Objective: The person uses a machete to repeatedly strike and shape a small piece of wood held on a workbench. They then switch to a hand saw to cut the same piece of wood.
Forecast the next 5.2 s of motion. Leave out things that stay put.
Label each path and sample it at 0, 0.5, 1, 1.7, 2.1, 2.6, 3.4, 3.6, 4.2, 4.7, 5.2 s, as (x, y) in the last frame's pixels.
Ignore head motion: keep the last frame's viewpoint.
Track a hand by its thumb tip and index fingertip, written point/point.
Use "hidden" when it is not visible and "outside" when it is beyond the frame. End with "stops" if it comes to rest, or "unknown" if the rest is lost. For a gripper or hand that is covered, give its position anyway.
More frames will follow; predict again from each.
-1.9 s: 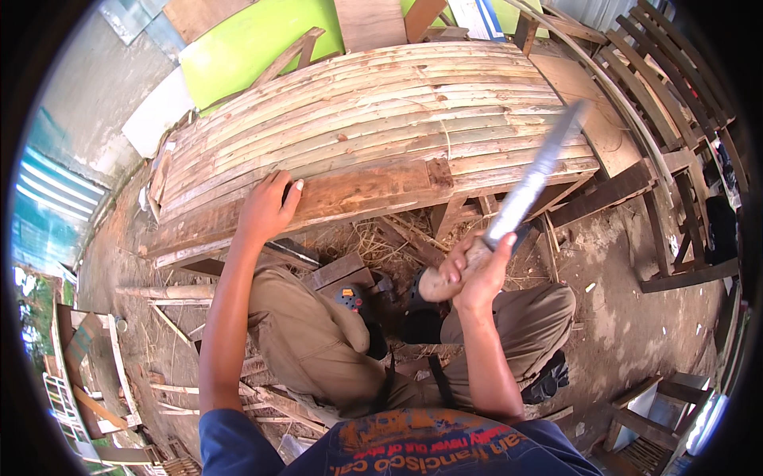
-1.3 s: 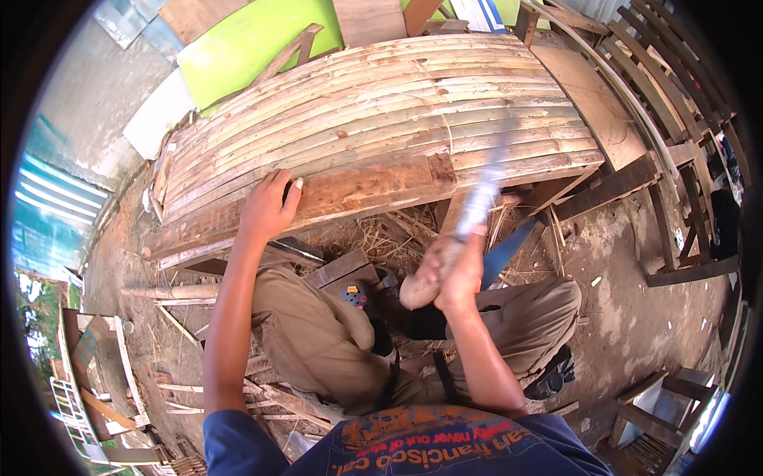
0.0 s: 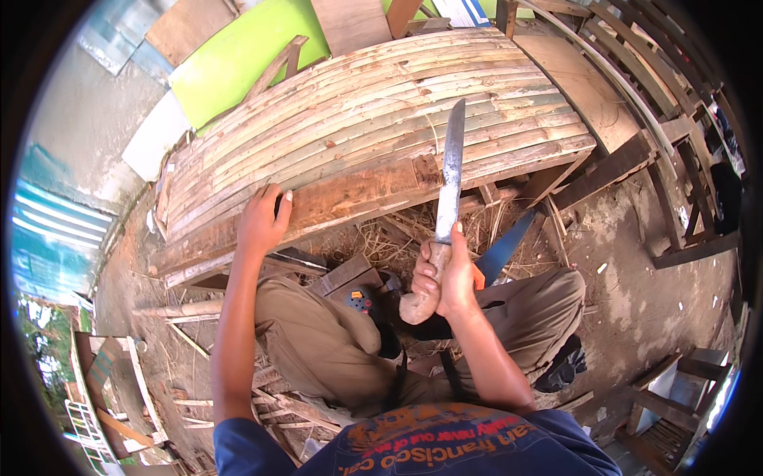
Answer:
machete with wooden handle: (447, 214) (475, 212) (491, 214) (440, 217) (492, 209) (447, 214) (472, 218) (426, 207) (417, 207) stops
brown wooden plank: (298, 205) (294, 212) (295, 210) (294, 209) (291, 209) (289, 210) (289, 207) (286, 205) stops
left hand: (288, 195)/(279, 199) (284, 198)/(277, 202) (285, 198)/(278, 202) (281, 199)/(275, 200) (279, 199)/(275, 200) (276, 199)/(272, 200) (272, 198)/(270, 199) stops
right hand: (464, 222)/(430, 252) (488, 219)/(447, 243) (499, 225)/(454, 240) (465, 227)/(423, 252) (506, 221)/(467, 239) (471, 211)/(445, 241) (489, 220)/(444, 238) (441, 211)/(413, 248) (436, 208)/(410, 248) (435, 214)/(411, 255) (430, 212)/(405, 251)

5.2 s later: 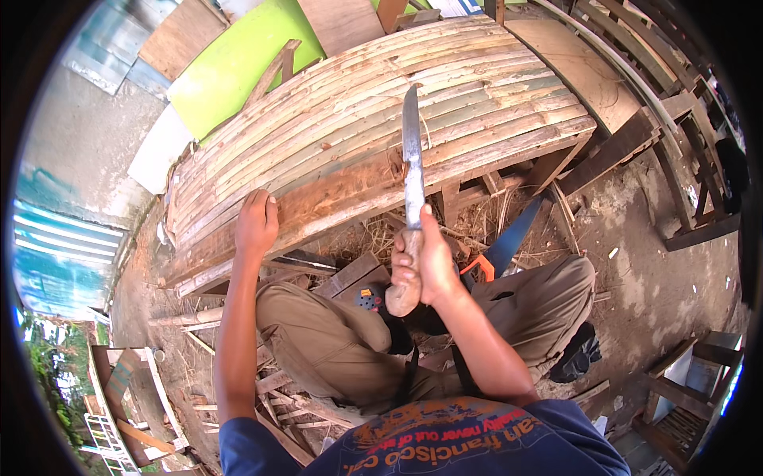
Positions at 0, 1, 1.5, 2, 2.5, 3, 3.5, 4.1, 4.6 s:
machete with wooden handle: (414, 200) (434, 199) (450, 206) (425, 202) (413, 202) (437, 201) (564, 185) (550, 185) (558, 187)
brown wooden plank: (285, 206) (295, 205) (295, 200) (292, 201) (291, 202) (299, 199) stops
left hand: (271, 199)/(269, 200) (279, 194)/(277, 195) (279, 192)/(277, 194) (277, 194)/(275, 195) (277, 193)/(275, 195) (288, 190)/(285, 192) stops
right hand: (430, 206)/(407, 247) (452, 199)/(429, 243) (435, 226)/(440, 245) (408, 230)/(416, 243) (396, 233)/(407, 246) (431, 222)/(438, 241) (520, 201)/(517, 216) (479, 194)/(476, 210) (491, 194)/(484, 206)

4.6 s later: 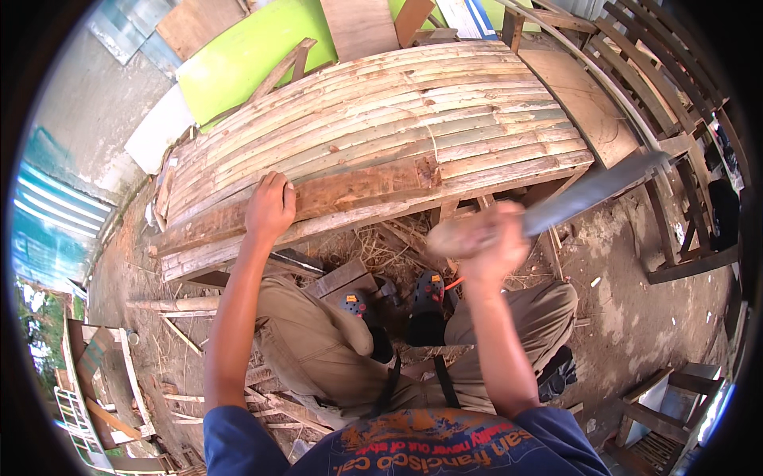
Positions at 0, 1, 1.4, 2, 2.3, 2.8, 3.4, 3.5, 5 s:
machete with wooden handle: (551, 212) (471, 208) (539, 203) (542, 219) (533, 195) (535, 202) (437, 223) (434, 228) (420, 230)
left hand: (289, 186)/(285, 186) (286, 186)/(284, 186) (285, 188)/(281, 189) (287, 183)/(283, 186) (282, 187)/(280, 188) (279, 190)/(276, 188) (283, 195)/(284, 188) (282, 195)/(283, 188) (276, 200)/(277, 190)
right hand: (488, 213)/(480, 224) (438, 227)/(438, 249) (508, 206)/(499, 225) (464, 216)/(464, 229) (504, 209)/(502, 219) (501, 216)/(496, 225) (411, 252)/(416, 267) (407, 256)/(413, 272) (402, 270)/(411, 281)

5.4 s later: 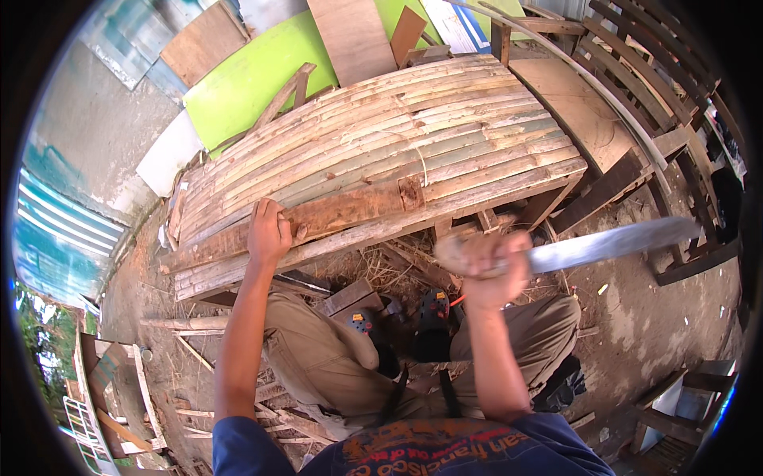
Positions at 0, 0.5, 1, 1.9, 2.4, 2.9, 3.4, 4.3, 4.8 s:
machete with wooden handle: (564, 253) (552, 248) (549, 246) (555, 234) (551, 237) (545, 252) (493, 255) (519, 244) (428, 238)
right hand: (493, 242)/(486, 257) (481, 246)/(471, 259) (480, 246)/(467, 264) (500, 241)/(488, 257) (494, 242)/(484, 260) (475, 257)/(470, 265) (458, 264)/(452, 283) (458, 255)/(456, 273) (416, 258)/(421, 281)

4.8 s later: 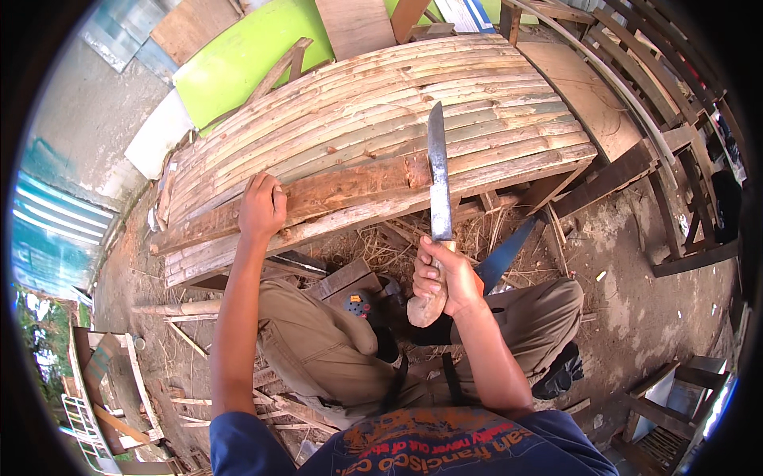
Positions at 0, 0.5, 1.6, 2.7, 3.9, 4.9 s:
machete with wooden handle: (440, 214) (441, 217) (455, 287) (560, 283) (460, 228) (605, 309)
brown wooden plank: (291, 199) (288, 200) (289, 255) (297, 160) (306, 168) (310, 160)
left hand: (278, 187)/(278, 184) (306, 219)/(286, 183) (297, 299)/(261, 267) (336, 174)/(315, 137) (433, 164)/(394, 124) (468, 204)/(462, 205)
right hand: (426, 235)/(430, 260) (416, 253)/(421, 264) (415, 284)/(419, 274) (530, 272)/(523, 291) (457, 239)/(466, 265) (573, 302)/(569, 321)

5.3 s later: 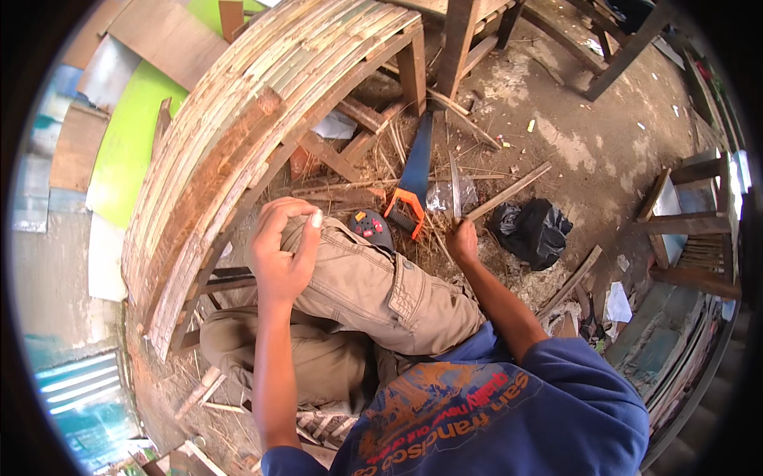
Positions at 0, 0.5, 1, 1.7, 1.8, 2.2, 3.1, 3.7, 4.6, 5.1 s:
machete with wooden handle: (457, 205) (437, 220) stops
brown wooden plank: (197, 196) (197, 196) (197, 196) (197, 196) (197, 196) (197, 196) (199, 209) (195, 215) (203, 201) (202, 205)
hand saw with orange handle: (415, 176) (402, 163) (352, 201) (587, 115) (456, 187) (254, 312) (204, 200) (291, 152) (288, 140) (266, 132)
left hand: (310, 219)/(308, 212) (266, 275)/(262, 276) (239, 302)/(249, 300) (222, 213)/(225, 206) (236, 203)/(241, 198) (237, 143)/(242, 154) (246, 119)/(243, 130) (250, 114)/(245, 120) (239, 122)/(232, 129) (241, 124)/(233, 132)
right hand: (449, 230)/(463, 217) (394, 229)/(406, 212) (434, 209)/(441, 196) (555, 359)/(532, 329) (489, 333)/(491, 319) (427, 304)/(434, 300) (398, 246)/(403, 244) (383, 189)/(391, 196) (333, 190)/(345, 203) (320, 178)/(333, 190)

